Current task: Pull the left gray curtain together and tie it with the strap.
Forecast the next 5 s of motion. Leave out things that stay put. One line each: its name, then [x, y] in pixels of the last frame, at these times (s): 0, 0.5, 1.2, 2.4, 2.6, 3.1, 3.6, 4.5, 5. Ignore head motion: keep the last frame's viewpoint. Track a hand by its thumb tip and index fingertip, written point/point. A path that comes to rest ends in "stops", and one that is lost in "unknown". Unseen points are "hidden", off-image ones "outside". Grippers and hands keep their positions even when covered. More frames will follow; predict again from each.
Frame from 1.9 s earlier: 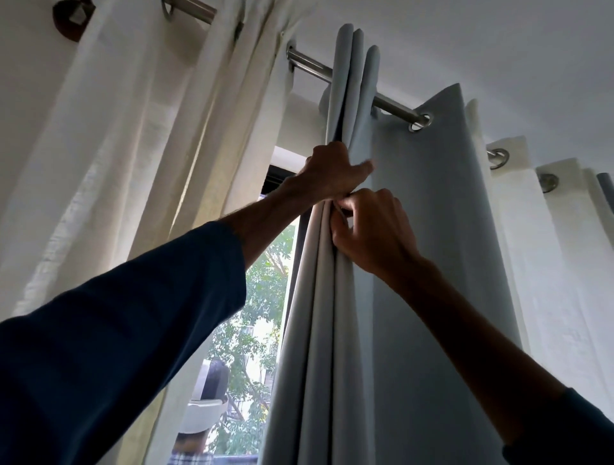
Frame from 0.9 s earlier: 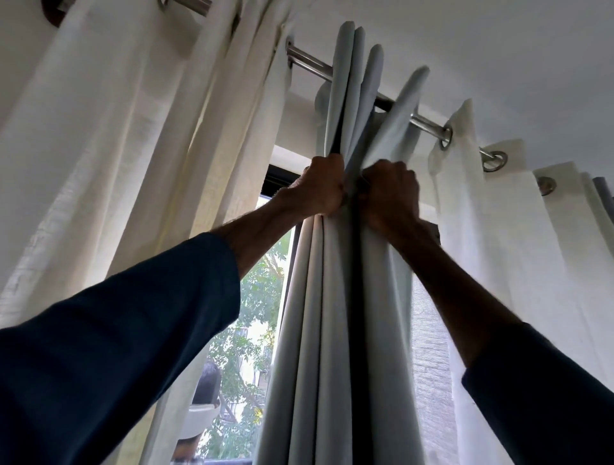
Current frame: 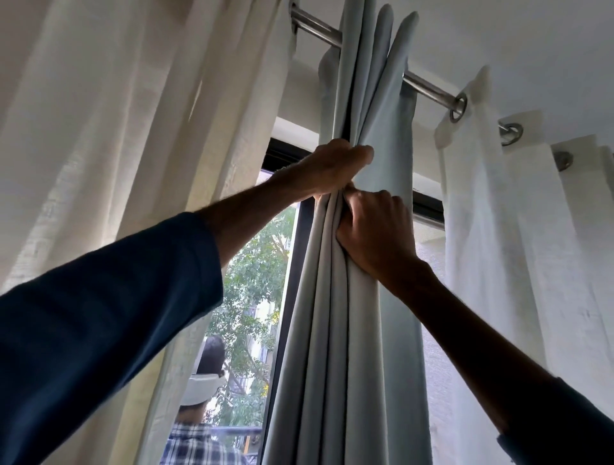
gray curtain: [345, 297] [345, 290] [339, 299] [361, 336] [359, 346] outside outside outside outside
left hand: [365, 157]/[351, 172] [352, 173]/[344, 161] [354, 175]/[341, 149] [361, 222]/[344, 173] [365, 236]/[356, 187] [343, 331]/[340, 286] outside outside outside
right hand: [345, 205]/[347, 204] [373, 214]/[384, 219] [369, 214]/[353, 220] [369, 236]/[397, 222] [369, 250]/[382, 240] [333, 381]/[348, 341] outside outside outside

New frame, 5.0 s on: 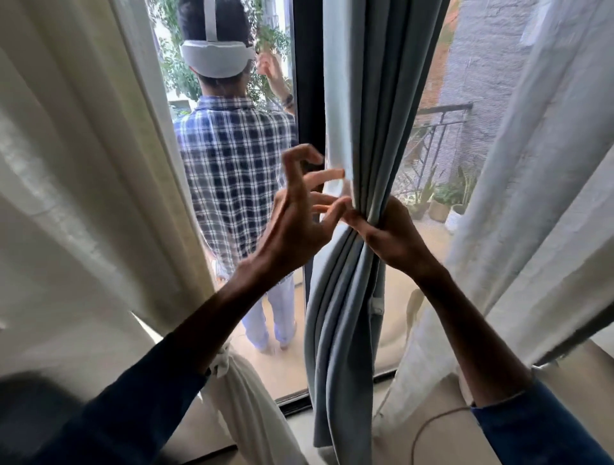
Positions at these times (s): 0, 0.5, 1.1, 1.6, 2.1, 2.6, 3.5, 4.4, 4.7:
gray curtain: [369, 153] [352, 180] [348, 196] [344, 205] [343, 202] [334, 204] [333, 209] [318, 202] [326, 201]
gray fabric strap: hidden hidden hidden hidden [354, 313] [346, 308] [348, 322] [362, 327] [388, 300]
left hand: [348, 199]/[320, 164] [340, 252]/[331, 226] [334, 292]/[333, 296] [347, 264]/[331, 267] [336, 259]/[327, 264] [327, 254]/[318, 256] [328, 262]/[316, 267] [317, 258]/[309, 271] [321, 264]/[313, 277]
right hand: [339, 203]/[339, 195] [337, 262]/[338, 250] [339, 293]/[341, 275] [337, 334]/[335, 275] [358, 325]/[350, 299] [336, 324]/[340, 310] [338, 331]/[339, 314] [365, 331]/[366, 330] [385, 297]/[382, 290]

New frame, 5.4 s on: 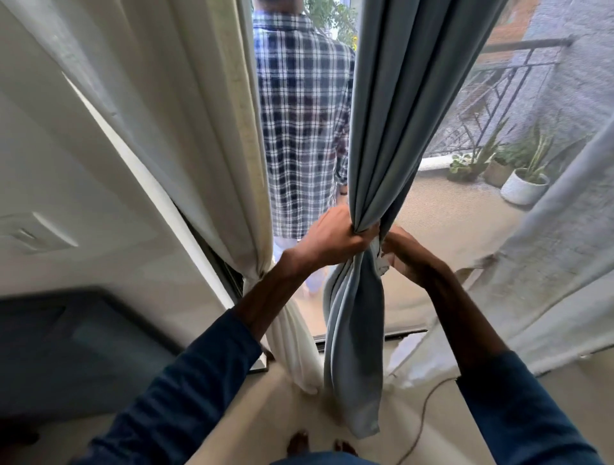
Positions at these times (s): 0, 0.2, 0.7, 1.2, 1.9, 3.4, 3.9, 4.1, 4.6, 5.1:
gray curtain: [391, 149] [396, 148] [406, 151] [451, 161] [444, 160] [434, 155] [438, 165] [438, 164] [427, 154] [425, 159]
gray fabric strap: [386, 251] [390, 247] [395, 251] [417, 252] [422, 301] [405, 323] [384, 273] [385, 273] [407, 293] [409, 306]
left hand: [375, 220]/[358, 229] [383, 216]/[366, 224] [401, 233]/[358, 247] [387, 284]/[400, 256] [418, 297]/[430, 272] [444, 387]/[452, 377] [394, 276]/[373, 240] [407, 281]/[386, 280] [398, 281]/[396, 263] [397, 275]/[394, 267]
right hand: [366, 236]/[357, 227] [391, 215]/[356, 230] [370, 257]/[372, 239] [398, 250]/[401, 242] [402, 257]/[403, 247] [406, 241]/[418, 256] [396, 251]/[398, 245] [396, 253]/[398, 245] [388, 253]/[385, 251] [378, 270]/[382, 244]

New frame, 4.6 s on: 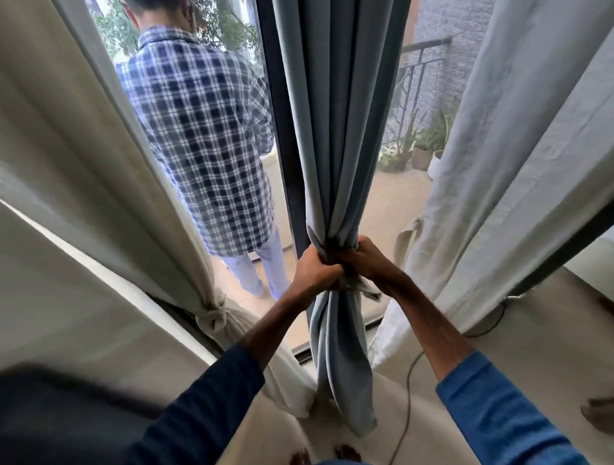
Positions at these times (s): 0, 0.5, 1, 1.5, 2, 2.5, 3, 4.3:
gray curtain: [341, 153] [340, 159] [326, 158] [299, 142] [304, 167] [329, 179] [309, 178] [301, 175]
gray fabric strap: [353, 283] [357, 295] [346, 294] [324, 275] [329, 276] [332, 287] stops
left hand: [342, 274]/[338, 258] [340, 268]/[338, 262] [334, 262]/[327, 257] [309, 235]/[295, 231] [313, 272]/[312, 256] [322, 286]/[325, 267] [316, 290]/[328, 266] [314, 277]/[314, 265]
right hand: [328, 250]/[326, 249] [323, 268]/[322, 243] [332, 283]/[334, 279] [338, 281]/[333, 279] [347, 266]/[344, 261] [350, 266]/[349, 263] [350, 276]/[348, 275] [365, 276]/[364, 269]

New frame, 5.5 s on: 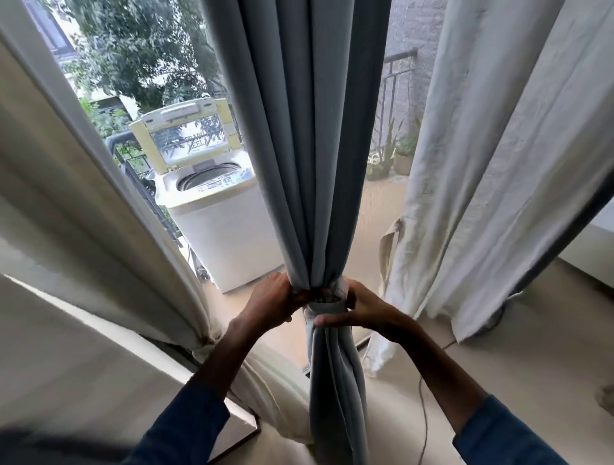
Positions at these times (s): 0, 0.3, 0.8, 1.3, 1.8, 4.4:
gray curtain: [312, 187] [316, 185] [320, 174] [309, 175] [300, 176] [270, 160]
gray fabric strap: [326, 307] [323, 297] [312, 289] [321, 291] [317, 290] [312, 273]
left hand: [326, 291]/[305, 291] [320, 289]/[305, 306] [306, 286]/[284, 308] [320, 309]/[324, 281] [319, 293]/[321, 286] [311, 266]/[313, 263]
right hand: [318, 319]/[310, 291] [312, 298]/[322, 291] [315, 287]/[331, 281] [321, 272]/[329, 259] [313, 284]/[324, 265] [320, 264]/[313, 256]

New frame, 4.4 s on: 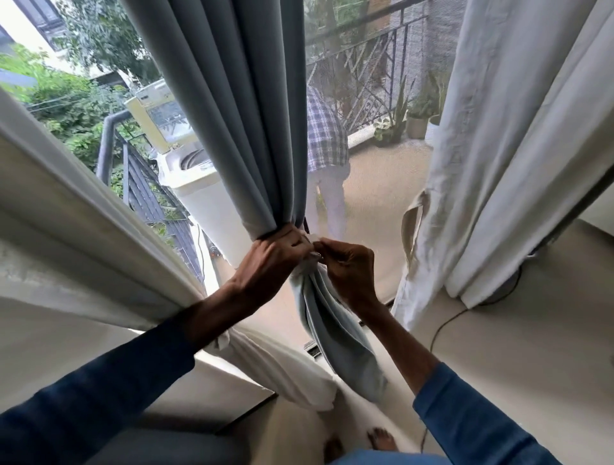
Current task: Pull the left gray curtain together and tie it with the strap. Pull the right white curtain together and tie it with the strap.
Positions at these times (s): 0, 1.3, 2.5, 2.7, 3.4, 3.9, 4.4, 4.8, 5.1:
gray curtain: [259, 139] [253, 146] [279, 149] hidden hidden hidden hidden hidden hidden
gray fabric strap: [311, 257] [302, 272] [325, 250] hidden hidden hidden hidden hidden hidden
left hand: [308, 251]/[311, 246] [307, 264]/[309, 256] [326, 252]/[328, 232] [357, 221]/[373, 206] outside unknown
right hand: [319, 247]/[311, 239] [321, 266]/[309, 263] [340, 243]/[341, 231] [374, 224]/[372, 212] outside unknown

